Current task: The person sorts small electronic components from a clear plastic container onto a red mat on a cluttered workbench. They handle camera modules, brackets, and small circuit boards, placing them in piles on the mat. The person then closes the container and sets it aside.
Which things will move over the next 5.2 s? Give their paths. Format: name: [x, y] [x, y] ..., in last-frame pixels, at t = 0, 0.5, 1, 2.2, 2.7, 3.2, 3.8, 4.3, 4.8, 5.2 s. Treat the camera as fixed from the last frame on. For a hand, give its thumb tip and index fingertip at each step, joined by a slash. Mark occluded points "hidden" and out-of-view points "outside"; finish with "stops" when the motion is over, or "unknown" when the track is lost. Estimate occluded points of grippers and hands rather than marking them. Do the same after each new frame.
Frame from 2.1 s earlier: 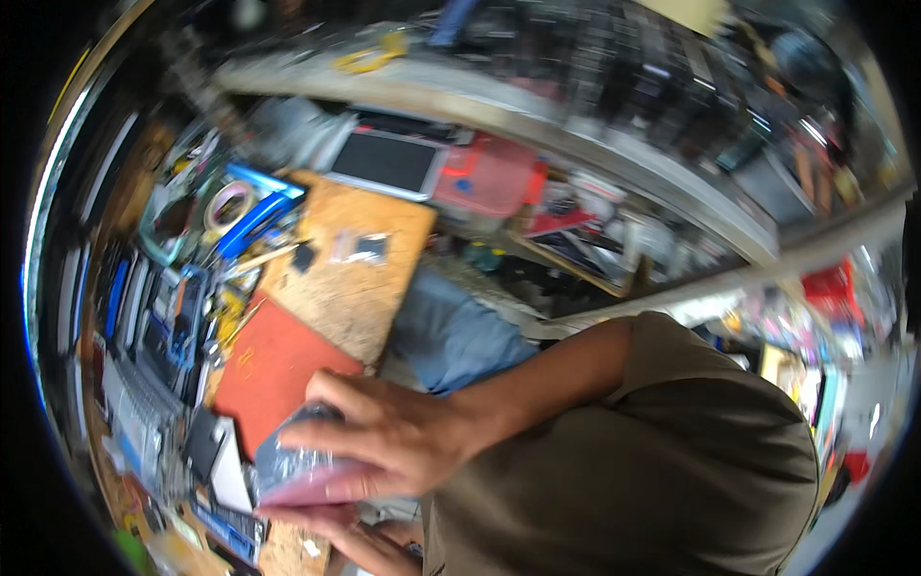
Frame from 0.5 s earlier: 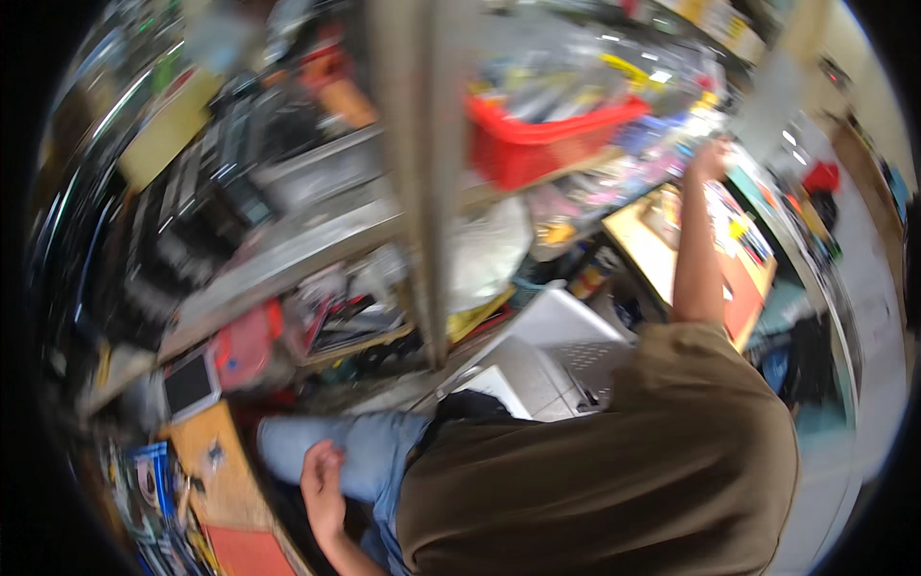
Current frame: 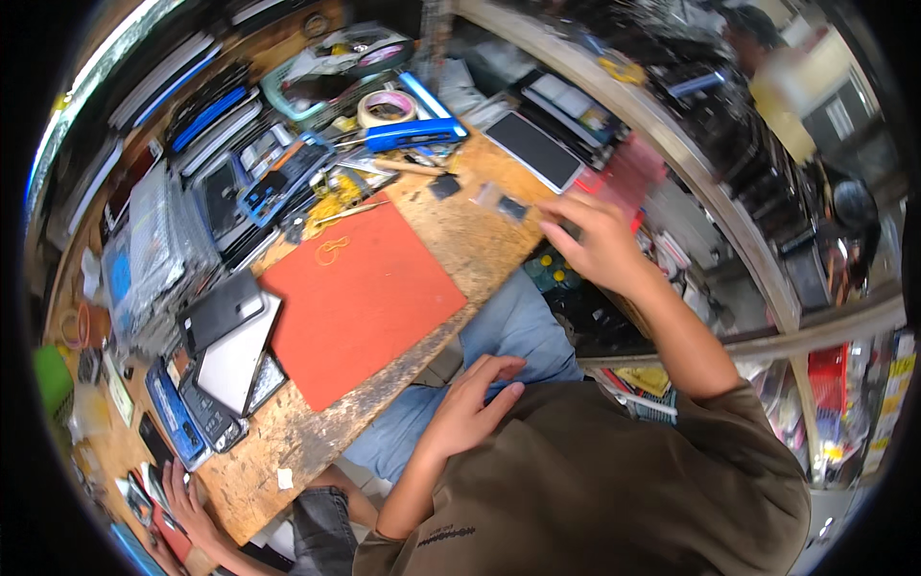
small clear zip bag: [502, 203] [418, 263] [379, 299] [371, 315] [352, 344] [315, 357] [426, 286] [756, 404] hidden hidden
small blue camera bracket: [511, 207] [433, 271] hidden hidden [352, 345] [313, 362] [326, 344] [469, 290] [486, 319] [390, 344]
left hand: [522, 387]/[523, 361] [359, 299]/[368, 293] [379, 328]/[357, 316] [391, 340]/[369, 321] [350, 355]/[343, 337] [312, 382]/[300, 380] [320, 353]/[319, 345] [455, 296]/[452, 276] [469, 318]/[465, 301] [370, 357]/[361, 330]
right hand: [548, 226]/[545, 208] [435, 251]/[413, 246] [390, 313]/[388, 310] [389, 327]/[390, 327] [372, 347]/[375, 335] [343, 315]/[325, 291] [445, 287]/[445, 284] [763, 404]/[757, 400] [669, 393]/[664, 395] [411, 339]/[405, 336]

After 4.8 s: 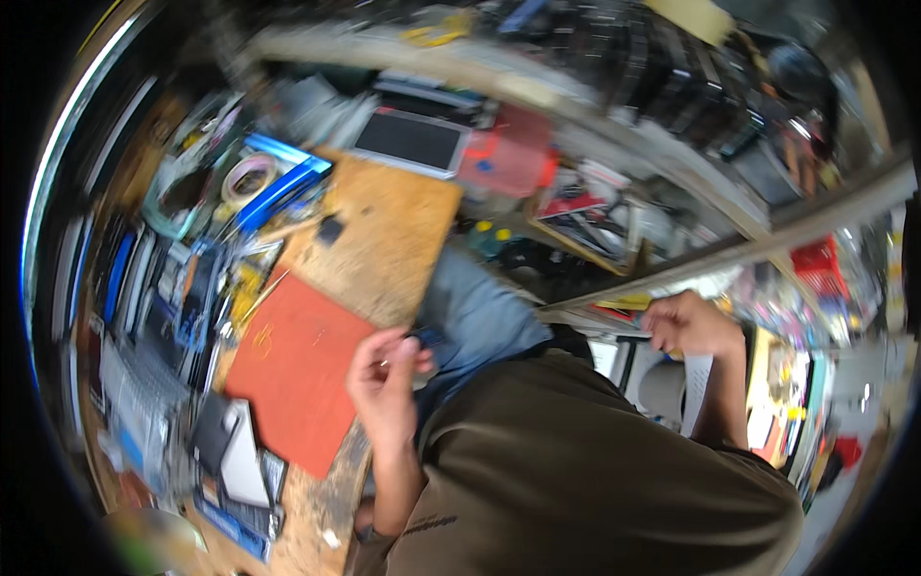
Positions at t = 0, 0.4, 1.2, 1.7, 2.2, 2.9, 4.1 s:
small blue camera bracket: [420, 343] [335, 413] [325, 406] stops
small black camera bracket: [230, 333] [230, 333] [230, 333] [230, 333] [229, 339] [300, 428] hidden
wooden-handled brush: [291, 229] [291, 229] [291, 229] [291, 229] [291, 239] [291, 254] [315, 260]
left hand: [406, 345]/[398, 329] [336, 421]/[319, 399] [346, 419]/[322, 404] [326, 438]/[310, 431] [243, 353]/[228, 352] [296, 444]/[290, 433] [298, 420]/[288, 411]
right hand: [647, 330]/[643, 332] [360, 393]/[355, 389] [361, 288]/[355, 283] [270, 235]/[266, 229] [278, 303]/[269, 300] [304, 238]/[300, 230] [305, 207]/[308, 195]

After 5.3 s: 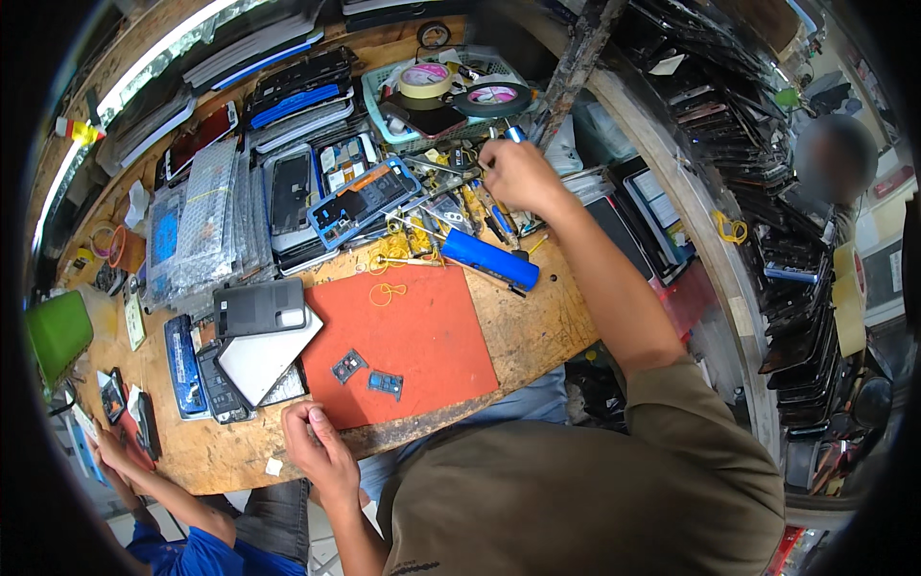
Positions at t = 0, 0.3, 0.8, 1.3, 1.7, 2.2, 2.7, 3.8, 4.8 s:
opened blue phone body: [364, 202] [364, 202] [364, 202] [313, 155] [293, 154] [393, 309] [444, 313] [435, 324] [434, 325]
blue cylindrical power tool: [489, 261] [489, 261] [514, 167] [510, 185] stops
left hand: [312, 411]/[317, 413] [325, 406]/[320, 401] [335, 254]/[325, 235] [306, 200]/[278, 138] [278, 199]/[261, 116] [354, 342]/[382, 256] [314, 402]/[290, 373] [123, 466]/[97, 470] [269, 405]/[264, 399]
right hand: [487, 178]/[486, 164] [445, 205]/[446, 179] [490, 135]/[508, 102] [447, 204]/[436, 188] [459, 181]/[465, 166] [439, 322]/[419, 263] [482, 343]/[460, 278] [476, 328]/[468, 296] [447, 264]/[449, 256]

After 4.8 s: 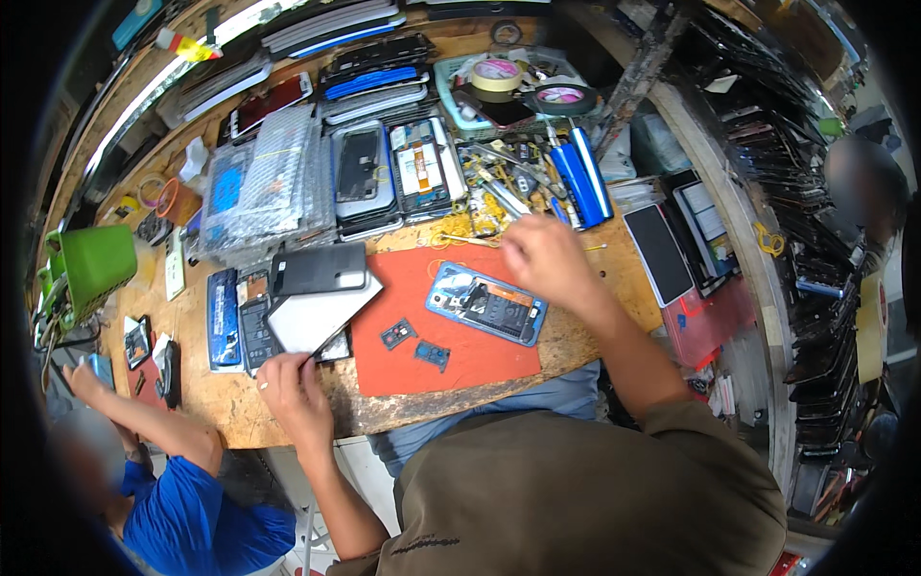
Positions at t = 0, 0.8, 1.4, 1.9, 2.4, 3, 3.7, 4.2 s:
dark gray phone back cover: [318, 269] [247, 319] [310, 279] [336, 275] [311, 303] [306, 325] stops
white screen panel with black edge: [319, 317] [258, 368] [312, 331] [326, 335] [292, 339] [301, 325] stops
slim metal tweezers: hidden hidden [498, 197] hidden hidden [512, 169] hidden hidden
left hand: [306, 365]/[303, 359] [258, 418]/[253, 414] [310, 380]/[307, 377] [331, 388]/[325, 382] [300, 382]/[287, 371] [330, 407]/[327, 396] [360, 396]/[360, 384] [365, 395]/[364, 384]
right hand: [504, 249]/[506, 242] [562, 155]/[565, 152] [507, 219]/[503, 202] [382, 301]/[363, 253] [348, 342]/[339, 285] [515, 185]/[521, 184] [517, 184]/[518, 171] [542, 209]/[555, 188]

